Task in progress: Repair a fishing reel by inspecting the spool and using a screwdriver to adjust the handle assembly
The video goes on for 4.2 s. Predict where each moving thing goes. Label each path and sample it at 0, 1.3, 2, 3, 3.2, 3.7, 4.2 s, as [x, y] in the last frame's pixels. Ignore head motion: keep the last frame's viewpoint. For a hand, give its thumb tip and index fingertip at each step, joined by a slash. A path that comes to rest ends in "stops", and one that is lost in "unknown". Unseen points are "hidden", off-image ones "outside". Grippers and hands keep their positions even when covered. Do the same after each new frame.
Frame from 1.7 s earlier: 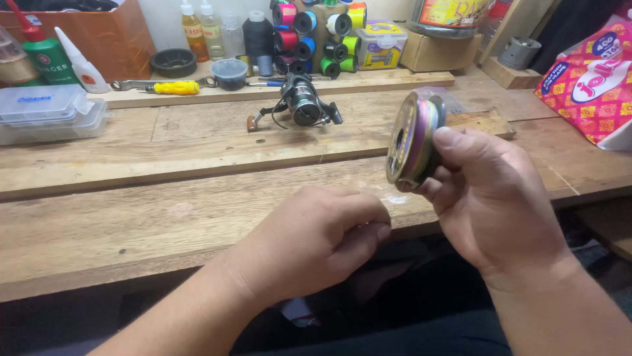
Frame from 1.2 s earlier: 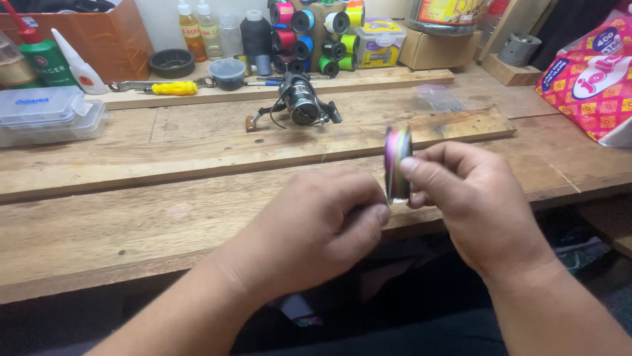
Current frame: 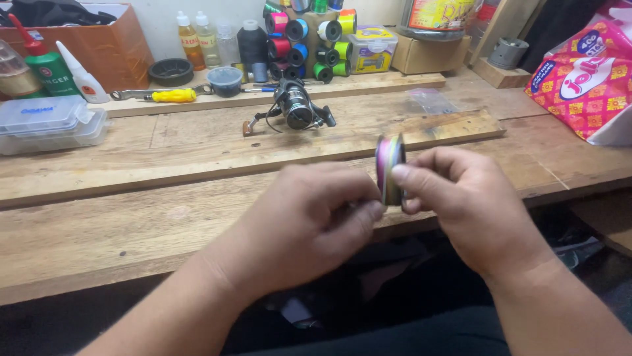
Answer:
black spool of multicolored fishing line: [391, 170] [406, 158] [405, 174] [400, 164] [406, 167] [409, 159] [389, 179]
left hand: [378, 210]/[361, 223] [368, 228]/[358, 237] [356, 200]/[350, 208] [394, 227]/[378, 239] [368, 213]/[360, 218] [391, 247]/[383, 251] [378, 219]/[369, 226]
right hand: [397, 173]/[398, 182] [445, 147]/[403, 136] [455, 161]/[398, 163] [408, 168]/[408, 174] [447, 166]/[403, 160] [427, 159]/[422, 161] [394, 182]/[399, 190]

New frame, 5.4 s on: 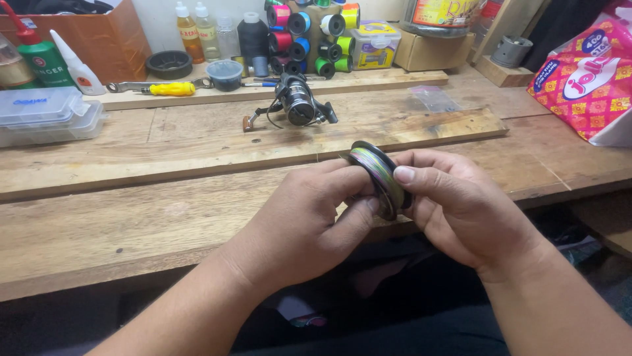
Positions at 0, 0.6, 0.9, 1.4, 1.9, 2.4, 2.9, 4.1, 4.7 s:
black spool of multicolored fishing line: [378, 179] [382, 158] [386, 153] [350, 146] [343, 132] [372, 92] [381, 122] [383, 139] [385, 137]
left hand: [377, 203]/[391, 198] [365, 185]/[356, 199] [361, 176]/[352, 191] [354, 196]/[354, 200] [343, 177]/[341, 181] [355, 141]/[361, 140] [340, 137]/[341, 139] [272, 123]/[300, 65] [278, 94]/[292, 66]
right hand: [399, 176]/[375, 170] [388, 177]/[390, 161] [379, 179]/[399, 161] [385, 148]/[378, 142] [371, 134]/[348, 126] [392, 93]/[378, 90] [418, 108]/[376, 102] [413, 111]/[376, 113] [416, 109]/[377, 110]

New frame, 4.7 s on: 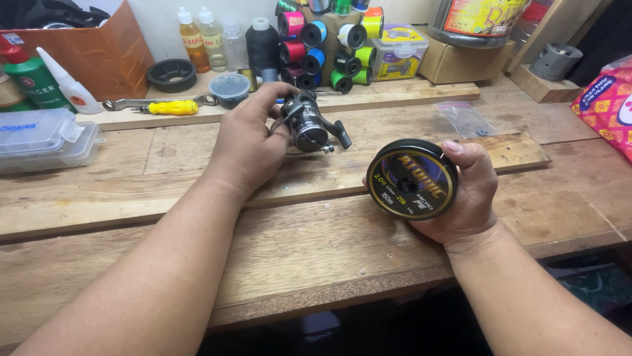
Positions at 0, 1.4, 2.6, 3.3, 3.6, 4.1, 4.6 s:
black spool of multicolored fishing line: [412, 179] [415, 121] [404, 111] [378, 128] stops
spinning fishing reel with wooden knob: [306, 124] [322, 160] [321, 160] [316, 151] [319, 148] [373, 150] [388, 170]
left hand: [285, 119]/[301, 88] [288, 136]/[298, 150] [299, 122]/[278, 148] [287, 115]/[284, 150] [289, 109]/[281, 148] [336, 117]/[335, 150] [345, 168]/[361, 180]
right hand: [451, 146]/[402, 145] [447, 92]/[403, 103] [406, 101]/[399, 101] [380, 114]/[393, 117] [406, 109]/[412, 99] [404, 141]/[395, 113] [392, 163]/[387, 132]

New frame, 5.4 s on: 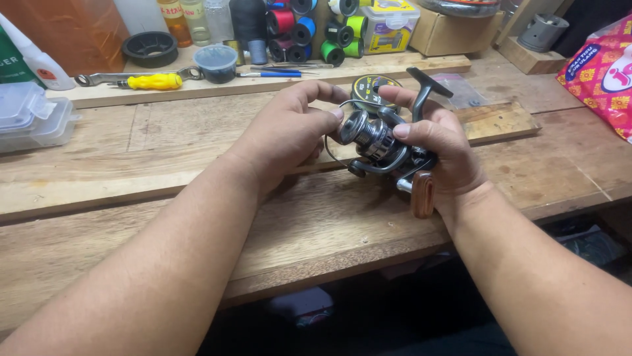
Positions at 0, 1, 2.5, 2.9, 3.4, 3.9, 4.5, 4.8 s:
spinning fishing reel with wooden knob: [383, 142] [379, 149] [369, 151] [379, 147] [388, 138] stops
left hand: [341, 119]/[352, 103] [362, 140]/[347, 101] [341, 112]/[351, 117] [350, 116]/[346, 111] [357, 141]/[372, 117] [353, 138]/[366, 122] [350, 138]/[359, 129] [350, 133]/[358, 132]
right hand: [400, 131]/[382, 93] [384, 132]/[386, 96] [378, 154]/[360, 103] [383, 145]/[380, 98] [377, 141]/[387, 102] [370, 141]/[386, 106] [372, 137]/[392, 103] [371, 134]/[394, 104]

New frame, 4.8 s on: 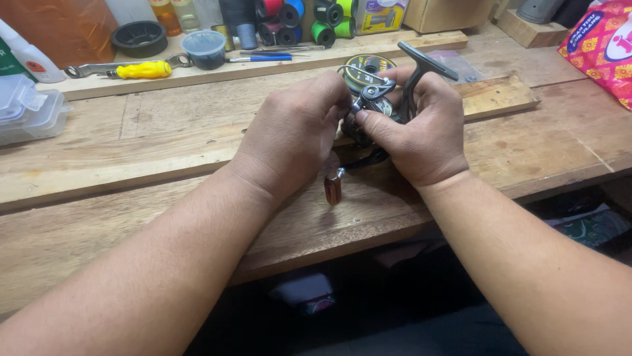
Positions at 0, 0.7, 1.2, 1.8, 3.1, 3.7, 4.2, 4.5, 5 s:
spinning fishing reel with wooden knob: [371, 111] [375, 106] [374, 106] [377, 107] [374, 106] [382, 98] stops
left hand: [334, 110]/[341, 109] [337, 118]/[349, 91] [344, 99]/[339, 103] [322, 104]/[329, 100] [329, 119]/[334, 107] [326, 112]/[325, 105] [330, 103]/[331, 102] [341, 106]/[334, 116] [332, 97]/[322, 107]
right hand: [358, 112]/[379, 80] [370, 100]/[378, 87] [365, 106]/[384, 95] [367, 106]/[386, 88] [366, 105]/[382, 89] [373, 96]/[392, 88] [370, 96]/[385, 86] [373, 94]/[392, 88] [370, 98]/[389, 91]

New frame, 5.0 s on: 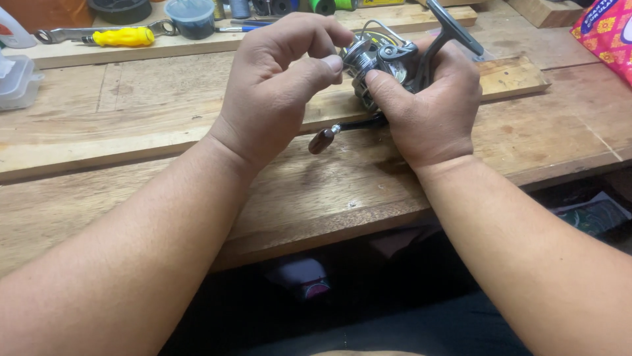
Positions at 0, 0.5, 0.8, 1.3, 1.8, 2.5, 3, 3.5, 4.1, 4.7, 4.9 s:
spinning fishing reel with wooden knob: [382, 72] [383, 74] [382, 73] [380, 71] [380, 70] [377, 72] [379, 75] [383, 72] [387, 63] [398, 61] [394, 67]
left hand: [337, 64]/[325, 75] [327, 50]/[327, 63] [340, 73]/[343, 71] [341, 80]/[337, 88] [340, 76]/[340, 87] [338, 82]/[344, 81] [338, 86]/[333, 77] [339, 81]/[330, 65] [335, 65]/[342, 48] [324, 55]/[326, 46] [339, 58]/[339, 51]
right hand: [374, 71]/[396, 64] [374, 71]/[394, 63] [369, 72]/[390, 57] [365, 74]/[386, 55] [366, 74]/[389, 56] [366, 77]/[384, 60] [362, 79]/[384, 62] [365, 79]/[385, 64] [364, 72]/[392, 67] [397, 53]/[408, 56] [390, 59]/[397, 62]

